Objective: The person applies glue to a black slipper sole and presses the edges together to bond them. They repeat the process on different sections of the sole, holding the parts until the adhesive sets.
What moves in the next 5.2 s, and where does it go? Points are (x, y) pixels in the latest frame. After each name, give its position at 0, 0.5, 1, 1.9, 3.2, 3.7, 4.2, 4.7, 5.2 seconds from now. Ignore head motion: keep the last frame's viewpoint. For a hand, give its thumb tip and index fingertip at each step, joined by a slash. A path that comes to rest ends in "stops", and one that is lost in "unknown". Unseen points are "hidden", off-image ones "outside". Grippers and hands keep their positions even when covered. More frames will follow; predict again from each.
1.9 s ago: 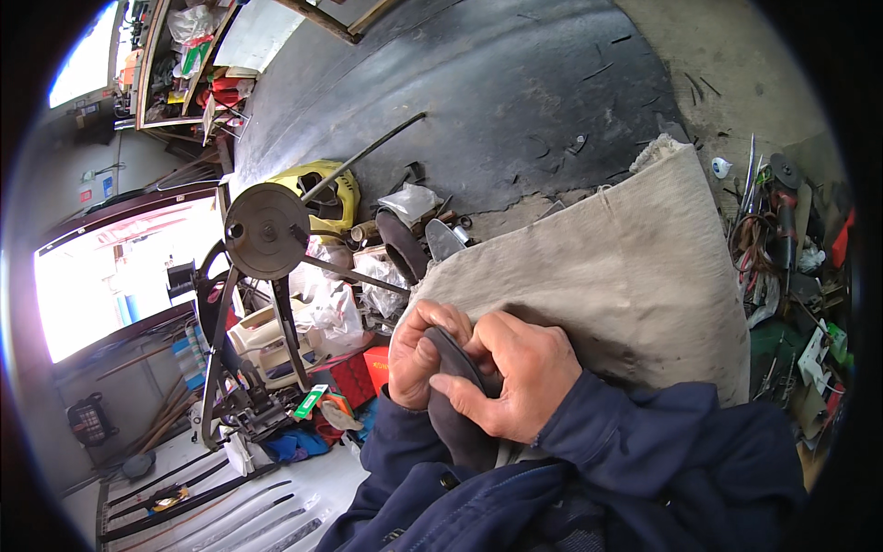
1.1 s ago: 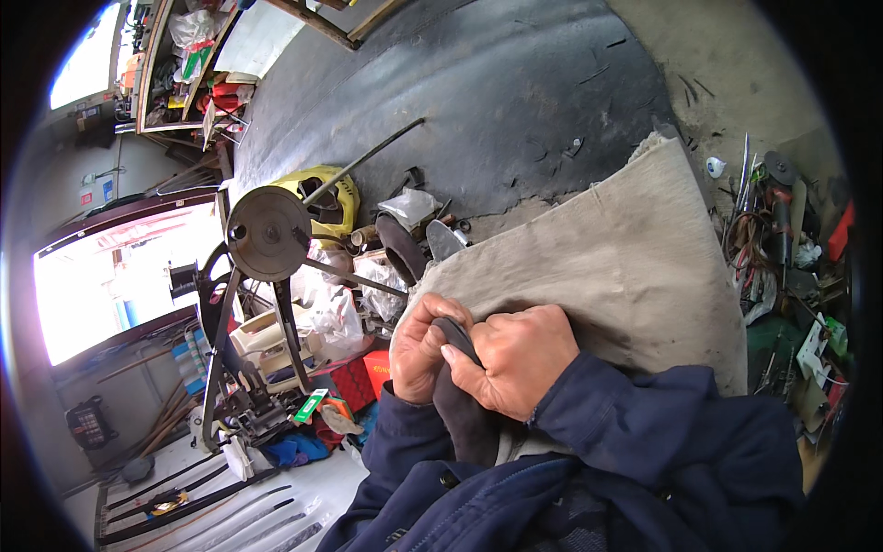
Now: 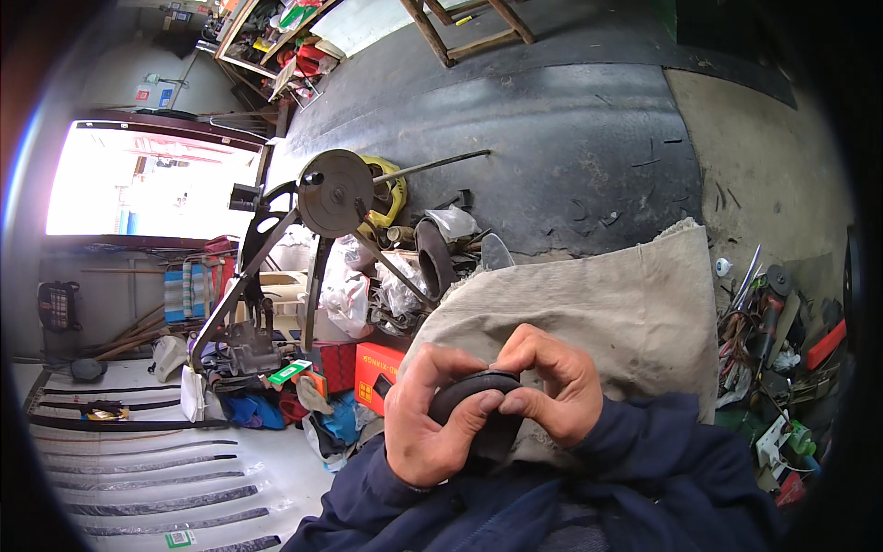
black slipper: (486, 417) (495, 406) (494, 405) (472, 409) (473, 411) (476, 414) (468, 411) (481, 413) (467, 410)
left hand: (493, 392)/(474, 371) (497, 374)/(474, 355) (499, 381)/(482, 360) (459, 367)/(467, 362) (472, 364)/(476, 359) (468, 363)/(480, 357) (472, 367)/(476, 362) (469, 375)/(487, 354) (478, 360)/(482, 357)
right hand: (495, 405)/(495, 379) (498, 387)/(501, 362) (507, 390)/(506, 360) (512, 386)/(507, 358) (504, 389)/(504, 364) (506, 384)/(507, 363) stops

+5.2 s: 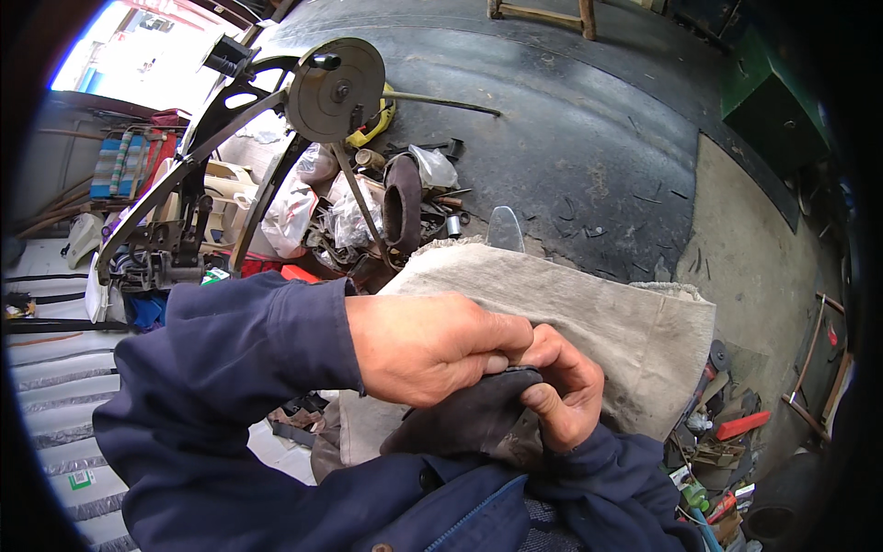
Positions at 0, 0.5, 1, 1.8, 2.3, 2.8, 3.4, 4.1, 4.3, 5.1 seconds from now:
black slipper: (466, 418) (478, 417) (464, 412) (462, 401) (471, 408) (469, 402) (489, 410) (498, 418) (494, 414) (461, 389)
left hand: (500, 367)/(504, 364) (481, 369)/(498, 355) (504, 360)/(500, 361) (485, 347)/(481, 346) (486, 348)/(470, 348) (490, 340)/(476, 354) (498, 393)/(483, 370) (507, 412)/(492, 380) (503, 398)/(495, 373) (460, 358)/(471, 332)
right hand: (516, 393)/(518, 374) (515, 389)/(517, 371) (517, 389)/(519, 372) (508, 377)/(507, 358) (503, 382)/(508, 362) (506, 381)/(510, 363) (504, 391)/(507, 361) (503, 397)/(513, 372) (500, 386)/(513, 363) (477, 391)/(499, 353)

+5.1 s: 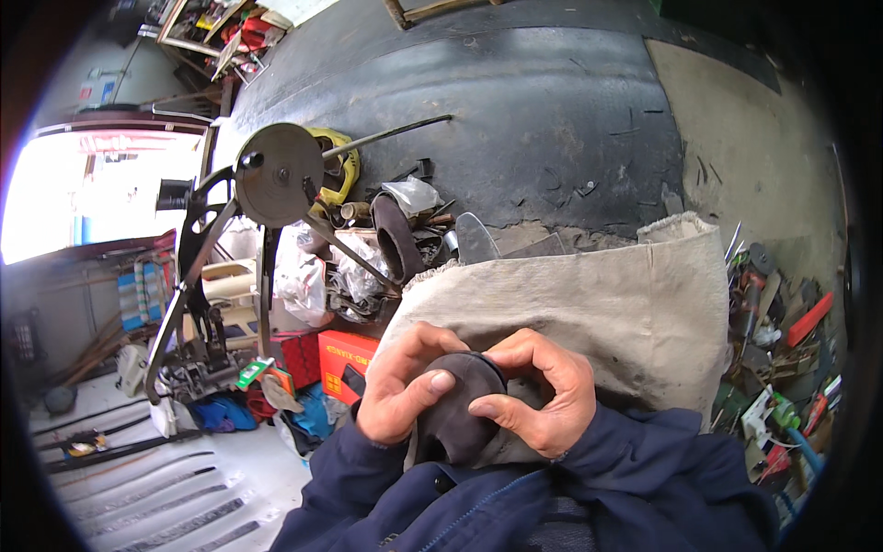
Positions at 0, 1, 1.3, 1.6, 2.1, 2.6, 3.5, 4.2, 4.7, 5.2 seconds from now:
black slipper: (458, 411) (458, 396) (464, 398) (467, 419) (481, 398) (483, 361) (489, 355) (495, 344) (506, 352) (511, 355)
left hand: (447, 383)/(459, 353) (457, 351)/(466, 334) (457, 346)/(463, 323) (447, 353)/(451, 305) (462, 322)/(479, 282) (457, 283)/(473, 264) (482, 257)/(495, 246) (497, 246)/(500, 244) (509, 243)/(508, 243) (518, 234)/(518, 235)
right hand: (471, 410)/(483, 368) (462, 382)/(492, 356) (465, 372)/(488, 347) (473, 383)/(488, 344) (489, 340)/(510, 320) (474, 304)/(496, 284) (489, 276)/(510, 273) (497, 265)/(515, 263) (511, 260)/(527, 265) (519, 253)/(527, 253)

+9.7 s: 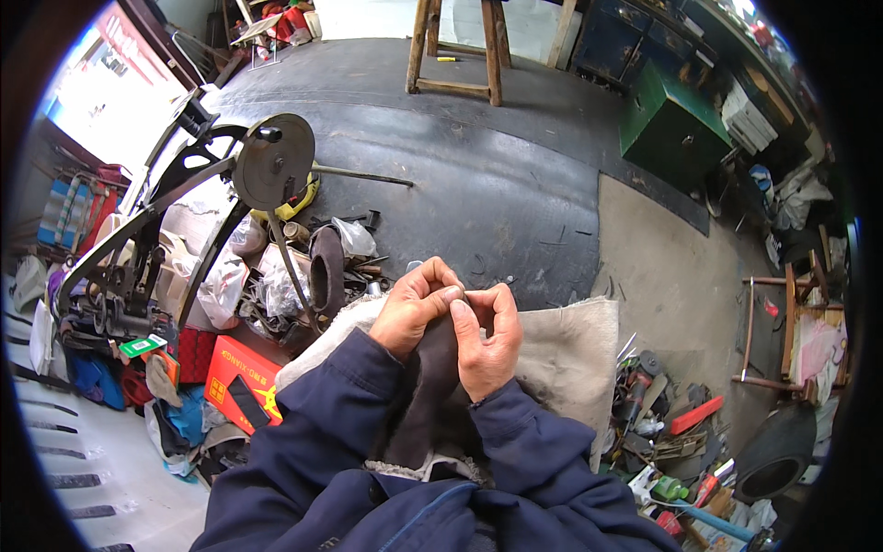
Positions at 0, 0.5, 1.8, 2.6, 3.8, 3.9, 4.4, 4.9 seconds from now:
black slipper: (430, 391) (426, 380) (426, 376) (410, 381) (412, 443) (402, 443) (398, 429) (399, 425)
left hand: (457, 291)/(452, 288) (446, 295)/(443, 287) (431, 295)/(432, 285) (412, 287)/(416, 282) (382, 369)/(378, 353) (385, 398)/(378, 375) (400, 401)/(398, 384) (397, 395)/(388, 377)
right hand: (458, 302)/(469, 308) (453, 309)/(467, 309) (444, 310)/(460, 305) (430, 317)/(445, 310) (412, 385)/(419, 371) (411, 406)/(415, 389) (407, 408)/(416, 391) (398, 407)/(408, 380)

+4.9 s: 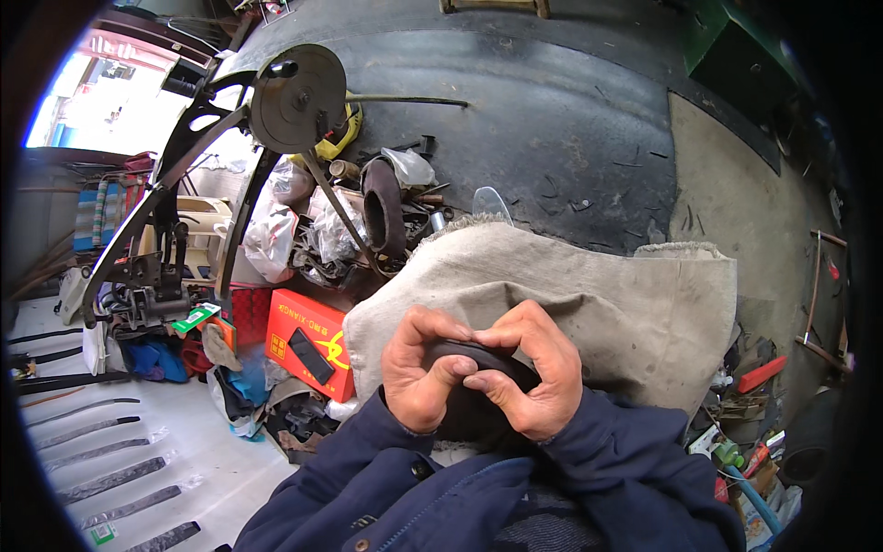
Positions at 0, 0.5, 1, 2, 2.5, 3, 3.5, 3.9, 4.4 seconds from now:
black slipper: (472, 396) (477, 392) (463, 393) (436, 363) (436, 353) (441, 367) (476, 396) stops
left hand: (470, 358)/(459, 336) (474, 349)/(457, 330) (436, 344)/(428, 323) (413, 322)/(405, 301) (413, 316)/(405, 296) (421, 318)/(412, 300) (446, 336)/(437, 319) (458, 346)/(446, 325) (461, 346)/(439, 323)
right hand: (471, 373)/(483, 341) (471, 363)/(490, 337) (458, 365)/(476, 336) (444, 345)/(465, 326) (446, 339)/(468, 320) (451, 340)/(470, 326) (468, 349)/(484, 333) (473, 352)/(484, 334) (468, 362)/(476, 337)

